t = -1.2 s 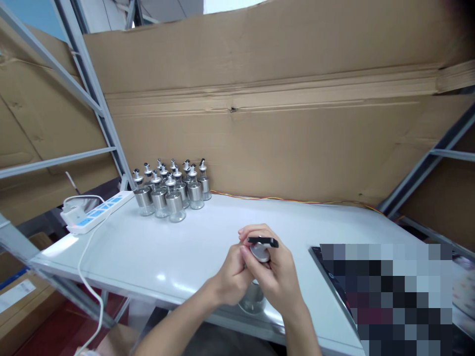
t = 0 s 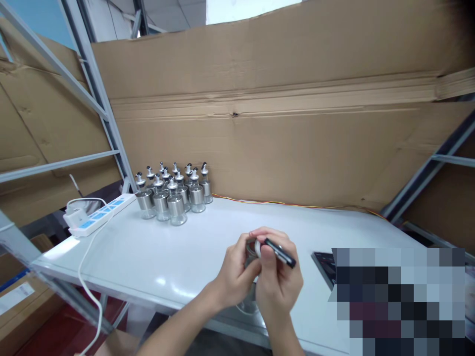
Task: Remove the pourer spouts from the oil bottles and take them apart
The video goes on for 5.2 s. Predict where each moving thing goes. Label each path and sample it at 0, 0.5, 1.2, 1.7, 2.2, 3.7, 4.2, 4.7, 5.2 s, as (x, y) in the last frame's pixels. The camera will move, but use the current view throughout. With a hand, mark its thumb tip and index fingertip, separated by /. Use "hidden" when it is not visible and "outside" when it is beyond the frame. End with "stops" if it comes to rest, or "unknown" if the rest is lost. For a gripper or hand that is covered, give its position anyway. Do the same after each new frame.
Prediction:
glass oil bottle with steel sleeve: (249, 284) (241, 273) (195, 211) (194, 207) stops
silver pourer spout: (263, 248) (283, 255) (245, 262) (244, 255) (241, 263) (250, 280) (248, 264) (237, 224) (241, 226)
black plastic spout lever: (280, 251) (307, 256) (256, 260) (255, 257) hidden (256, 262) (255, 221) (257, 222) hidden
black rubber stopper: hidden (274, 253) (238, 262) (239, 253) (237, 263) (245, 292) (244, 274) (234, 230) (239, 233)
small black spout tip: hidden hidden hidden hidden hidden hidden (251, 252) (240, 219) (244, 220)
left hand: (263, 255)/(264, 242) (252, 246)/(249, 236) (197, 197)/(197, 188) (185, 193)/(192, 186) (244, 286)/(245, 256) (263, 297)/(255, 291) (264, 277)/(251, 273) (240, 232)/(241, 230) (241, 221)/(242, 230)
right hand: (265, 246)/(256, 243) (293, 250)/(285, 249) (250, 261)/(249, 259) (253, 260)/(245, 253) (252, 265)/(242, 262) (265, 265)/(256, 264) (258, 222)/(263, 227) (265, 223)/(257, 221) (249, 215)/(245, 219)

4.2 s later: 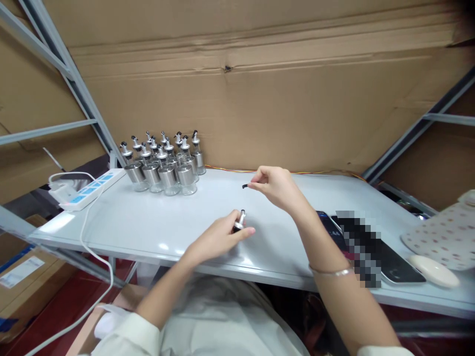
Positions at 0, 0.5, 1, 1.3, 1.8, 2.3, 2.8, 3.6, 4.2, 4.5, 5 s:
silver pourer spout: (240, 222) (229, 191) (233, 191) (233, 195) (236, 193) (229, 190) (230, 190) (231, 192) (231, 196) (238, 190) (235, 188)
black rubber stopper: (235, 229) (226, 196) (231, 198) (231, 202) (230, 199) (228, 197) hidden hidden (226, 195) (233, 190) (229, 187)
small black spout tip: (243, 212) (233, 186) (236, 186) hidden hidden hidden hidden (254, 203) stops
left hand: (253, 230)/(242, 229) (232, 197)/(233, 195) (233, 187)/(234, 195) (234, 188)/(236, 197) (237, 195)/(237, 200) (231, 188)/(232, 191) (232, 190)/(234, 191) (235, 191)/(234, 190) (241, 201)/(232, 189) (236, 196)/(233, 189) (231, 188)/(233, 186)
right hand: (249, 185)/(254, 189) (256, 188)/(249, 187) (240, 181)/(237, 185) (235, 186)/(235, 191) (238, 187)/(244, 196) (252, 199)/(255, 200) (255, 202)/(252, 204) (256, 203)/(254, 207) (233, 189)/(239, 197) (241, 183)/(245, 194) (237, 187)/(240, 195)

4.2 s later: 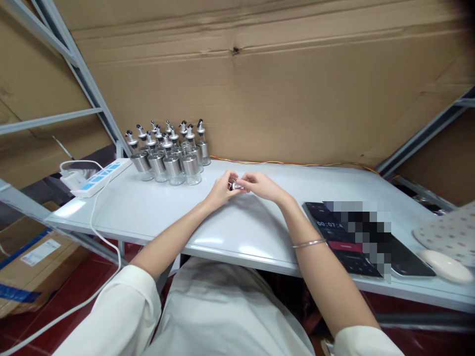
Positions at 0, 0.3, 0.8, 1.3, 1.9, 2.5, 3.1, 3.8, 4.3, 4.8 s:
silver pourer spout: (236, 186) (243, 181) (241, 178) (240, 173) (233, 173) (238, 177) (226, 201) (217, 198) stops
black rubber stopper: (231, 186) (238, 181) (235, 177) (237, 172) (227, 173) (233, 173) (225, 168) (222, 174) stops
left hand: (246, 191)/(237, 180) (241, 187)/(238, 180) (236, 179)/(238, 176) (236, 167)/(233, 177) (232, 166)/(226, 177) (233, 169)/(229, 174) (224, 171)/(228, 169) (219, 174)/(225, 169) (205, 148)/(205, 142) (172, 146)/(166, 142)
right hand: (239, 180)/(244, 188) (247, 173)/(251, 185) (242, 177)/(246, 186) (239, 174)/(243, 183) (235, 174)/(235, 179) (240, 175)/(245, 183) (230, 201)/(229, 203) (223, 201)/(220, 197) (235, 181)/(233, 185) (310, 208)/(301, 203)

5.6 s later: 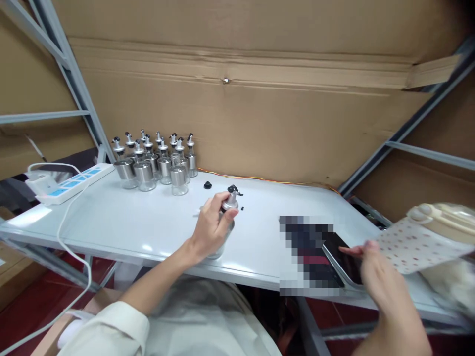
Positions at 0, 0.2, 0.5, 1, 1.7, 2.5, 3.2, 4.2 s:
glass oil bottle with steel sleeve: (220, 234) (221, 232) (230, 234) (238, 238) (232, 238) (177, 223) (161, 178) (163, 178)
silver pourer spout: (232, 200) (232, 198) (238, 198) (248, 199) (249, 197) (264, 223) (255, 227) (233, 229)
black plastic spout lever: (233, 189) (235, 187) (240, 187) (252, 188) (264, 188) (274, 222) (267, 224) (239, 221)
left hand: (234, 210)/(231, 202) (236, 206)/(233, 198) (241, 206)/(239, 199) (253, 207)/(252, 197) (253, 205)/(245, 188) (185, 191)/(177, 192) (163, 157)/(163, 157) (236, 238)/(233, 226)
right hand: (365, 242)/(343, 253) (342, 219)/(338, 240) (336, 215)/(337, 233) (260, 208)/(257, 195) (256, 185)/(247, 186) (274, 214)/(261, 218) (267, 219)/(259, 213) (237, 223)/(243, 217)

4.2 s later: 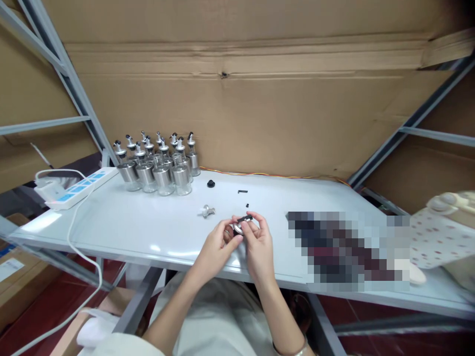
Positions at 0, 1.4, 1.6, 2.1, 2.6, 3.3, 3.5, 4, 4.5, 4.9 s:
silver pourer spout: (238, 227) (225, 241) (226, 243) (228, 240) (229, 242) (223, 240) (223, 240) (225, 242) (227, 179) (228, 193)
black plastic spout lever: (244, 219) (228, 235) (230, 237) (230, 234) (233, 226) (241, 199) (242, 183) (242, 191) stops
small black spout tip: hidden hidden hidden hidden hidden (230, 230) (230, 230) (231, 233) (234, 174) (234, 190)
left hand: (241, 236)/(238, 224) (231, 251)/(225, 250) (234, 254)/(227, 253) (232, 247)/(230, 250) (236, 244)/(228, 251) (235, 242)/(229, 247) (235, 243)/(229, 248) (236, 244)/(230, 250) (234, 186)/(227, 189) (233, 198)/(229, 195)
right hand: (242, 221)/(248, 215) (224, 239)/(221, 230) (222, 241)/(223, 237) (225, 232)/(230, 239) (234, 227)/(235, 244) (245, 195)/(243, 198) (248, 186)/(245, 185) (247, 193)/(244, 189) (247, 193)/(243, 191) (247, 185)/(244, 186)

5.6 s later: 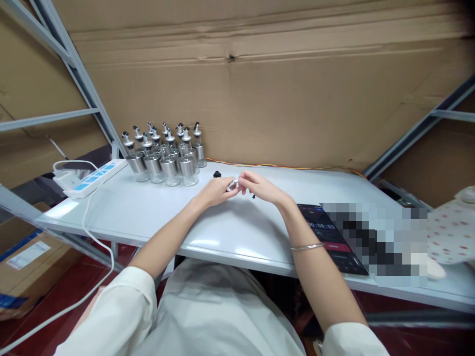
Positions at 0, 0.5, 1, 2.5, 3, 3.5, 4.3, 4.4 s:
small black spout tip: (238, 181) hidden hidden (251, 185) (251, 195) hidden hidden hidden
right hand: (240, 180)/(241, 187) (238, 179)/(244, 188) (239, 177)/(250, 187) (257, 189)/(251, 190) (254, 196)/(250, 197) stops

